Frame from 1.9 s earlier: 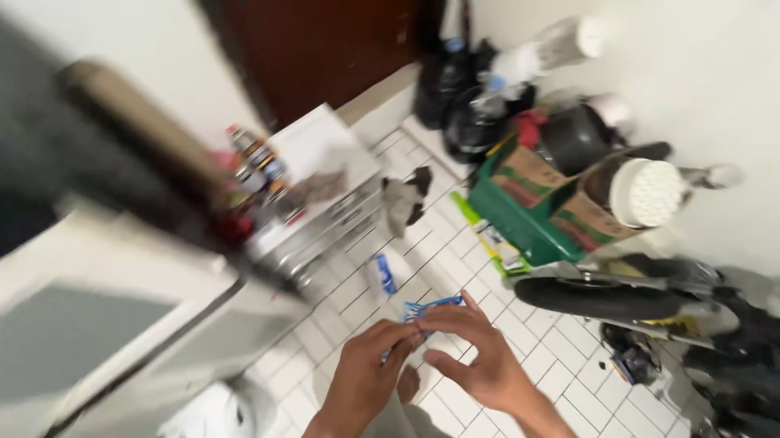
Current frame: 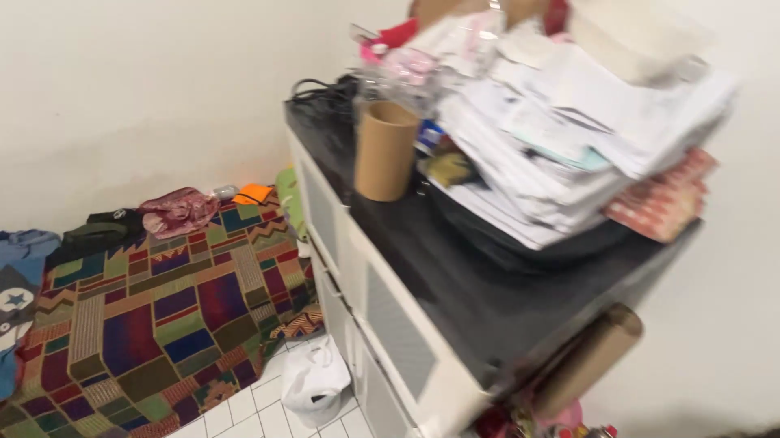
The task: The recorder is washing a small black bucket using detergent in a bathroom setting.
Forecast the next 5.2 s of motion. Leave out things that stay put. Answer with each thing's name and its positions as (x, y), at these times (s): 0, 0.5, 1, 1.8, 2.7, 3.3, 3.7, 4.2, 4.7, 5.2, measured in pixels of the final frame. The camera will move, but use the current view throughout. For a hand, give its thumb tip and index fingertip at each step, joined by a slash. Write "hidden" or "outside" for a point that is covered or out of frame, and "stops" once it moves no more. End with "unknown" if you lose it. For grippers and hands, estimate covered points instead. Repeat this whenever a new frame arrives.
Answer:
blue and white detergent sachet: hidden hidden (198, 351) outside outside outside outside outside outside outside

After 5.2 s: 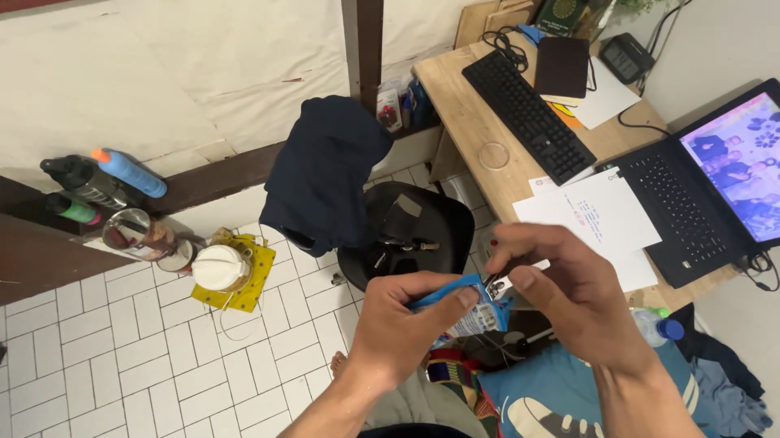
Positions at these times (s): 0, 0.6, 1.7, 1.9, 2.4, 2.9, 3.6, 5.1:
blue and white detergent sachet: (469, 310) (470, 300) (491, 355) (494, 357) (497, 342) (518, 386) (443, 348) (445, 375)
metal nail clipper: (509, 280) (555, 263) (559, 307) (561, 297) (553, 298) (581, 324) hidden hidden
left hand: (468, 296)/(476, 289) (474, 293)/(477, 287) (505, 333)/(513, 329) (510, 330)/(518, 324) (513, 331)/(513, 321) (537, 377)/(536, 370) (459, 330)/(455, 329) (465, 350)/(470, 338)
right hand: (518, 272)/(506, 241) (573, 272)/(569, 215) (572, 296)/(562, 279) (576, 287)/(561, 270) (573, 304)/(552, 258) (601, 318)/(573, 299) (473, 258)/(475, 259) (457, 304)/(459, 306)

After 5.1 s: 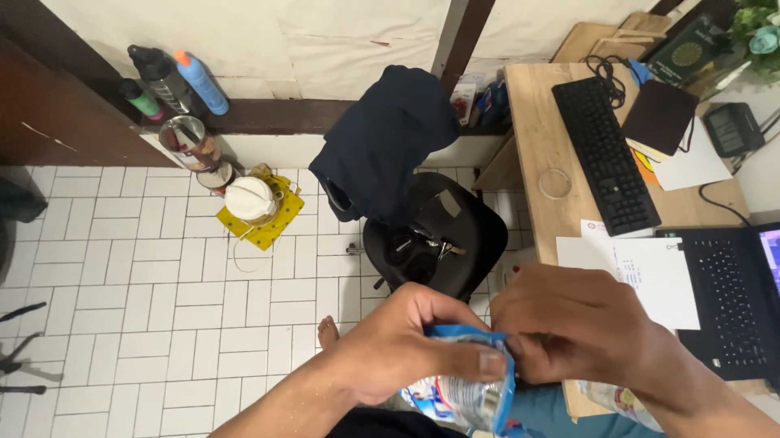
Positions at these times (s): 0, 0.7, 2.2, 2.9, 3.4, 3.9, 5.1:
blue and white detergent sachet: (463, 381) (353, 350) outside hidden hidden hidden hidden
left hand: (492, 364)/(497, 354) (352, 338)/(350, 342) outside unknown
right hand: (501, 316)/(504, 318) (388, 367)/(369, 337) outside outside unknown

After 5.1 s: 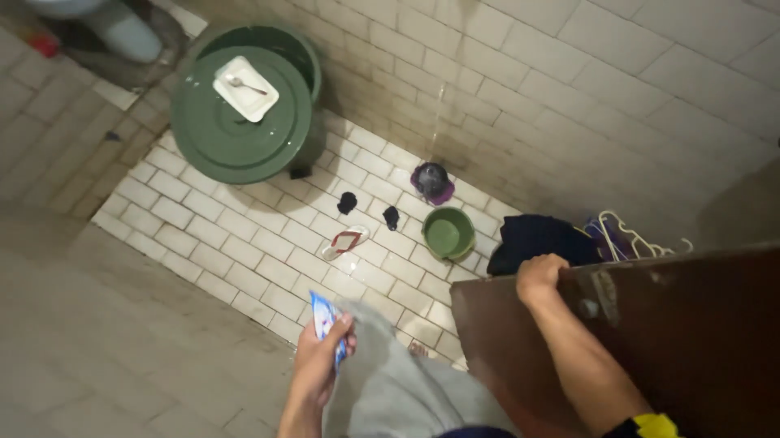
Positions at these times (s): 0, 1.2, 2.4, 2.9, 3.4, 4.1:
blue and white detergent sachet: (325, 321) (372, 129) (376, 179) (392, 180) (388, 185) (384, 189)
brown bathroom door: (628, 347) (464, 409) outside outside outside hidden
left hand: (347, 316)/(347, 318) (384, 131)/(376, 142) (388, 176)/(382, 189) (401, 176)/(395, 190) unknown
right hand: (530, 274)/(536, 268) (389, 351)/(404, 346) (465, 231)/(467, 228) (432, 152)/(419, 159) (402, 185)/(401, 185) (446, 186)/(456, 186)

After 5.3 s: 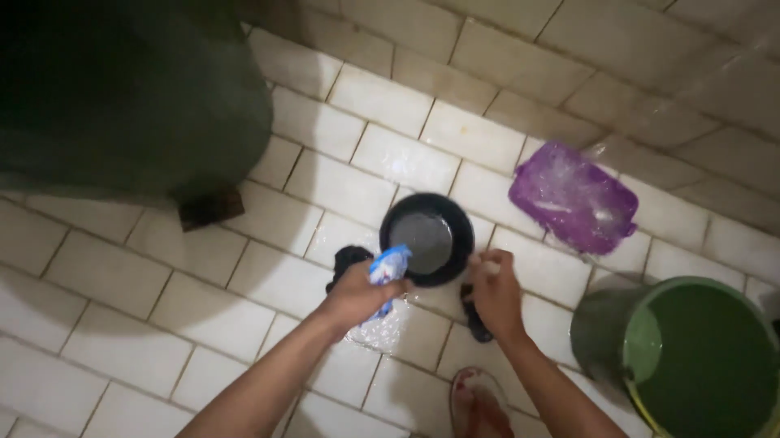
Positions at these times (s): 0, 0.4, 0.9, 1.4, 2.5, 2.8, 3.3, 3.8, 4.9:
blue and white detergent sachet: (389, 271) (378, 245) (370, 245) (363, 244) (390, 247) (368, 229) (381, 234) (394, 235) hidden
small black bucket: (427, 238) (427, 238) (427, 238) (427, 238) (427, 238) (427, 238) (427, 238) (427, 238) (409, 240)
black scrubbing cloth: (474, 314) (492, 297) (491, 289) (489, 294) (416, 261) (439, 255) (426, 249) (455, 226) (397, 229)
left hand: (407, 283)/(399, 285) (390, 251)/(381, 264) (378, 247)/(365, 255) (374, 244)/(370, 266) (389, 257)/(388, 255) (369, 243)/(360, 233) (391, 233)/(386, 232) (389, 228)/(387, 230) (382, 229)/(378, 233)
right hand: (474, 263)/(483, 258) (490, 308)/(497, 284) (492, 283)/(489, 286) (485, 286)/(484, 290) (427, 224)/(399, 236) (451, 219)/(421, 230) (449, 218)/(424, 219) (440, 222)/(442, 219) (403, 235)/(394, 215)

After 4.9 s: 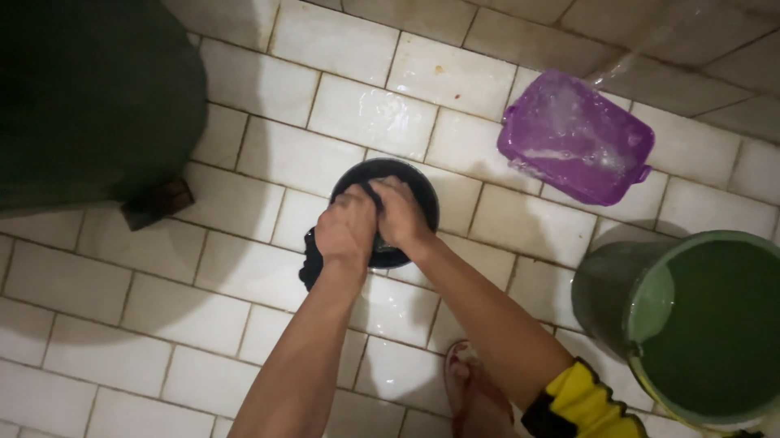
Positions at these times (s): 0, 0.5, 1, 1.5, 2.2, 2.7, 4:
blue and white detergent sachet: hidden (271, 202) (260, 228) stops
small black bucket: (385, 212) (418, 273) (445, 322) (435, 324) (442, 325) stops
black scrubbing cloth: (374, 197) (394, 273) (423, 322) (440, 291) (438, 295) (437, 299) (406, 344)
left hand: (354, 201)/(351, 205) (266, 190)/(258, 186) (435, 267)/(450, 269) (422, 270)/(437, 275) (430, 271)/(444, 280) (427, 274)/(442, 282) (425, 276)/(434, 283)
right hand: (381, 204)/(368, 183) (394, 274)/(393, 252) (414, 323)/(413, 303) (440, 336)/(425, 319) (424, 341)/(429, 319) (431, 339)/(435, 325) (407, 356)/(398, 326)

